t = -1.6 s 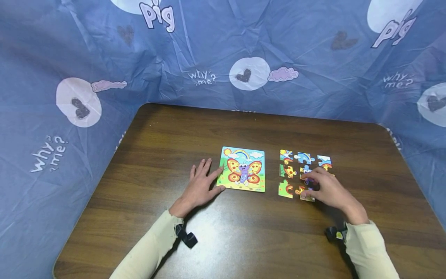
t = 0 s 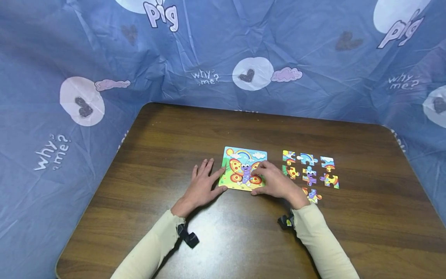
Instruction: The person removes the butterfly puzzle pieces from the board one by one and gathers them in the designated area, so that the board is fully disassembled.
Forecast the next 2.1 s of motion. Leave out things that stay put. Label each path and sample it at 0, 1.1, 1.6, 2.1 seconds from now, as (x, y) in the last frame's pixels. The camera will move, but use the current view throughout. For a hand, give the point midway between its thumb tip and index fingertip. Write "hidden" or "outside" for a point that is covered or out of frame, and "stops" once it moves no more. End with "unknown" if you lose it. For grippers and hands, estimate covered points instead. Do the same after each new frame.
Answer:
corner puzzle piece with red wing and grass: (258, 182) (267, 180) (314, 187) (332, 196)
right hand: (247, 182) (258, 180) (301, 186) (318, 196)

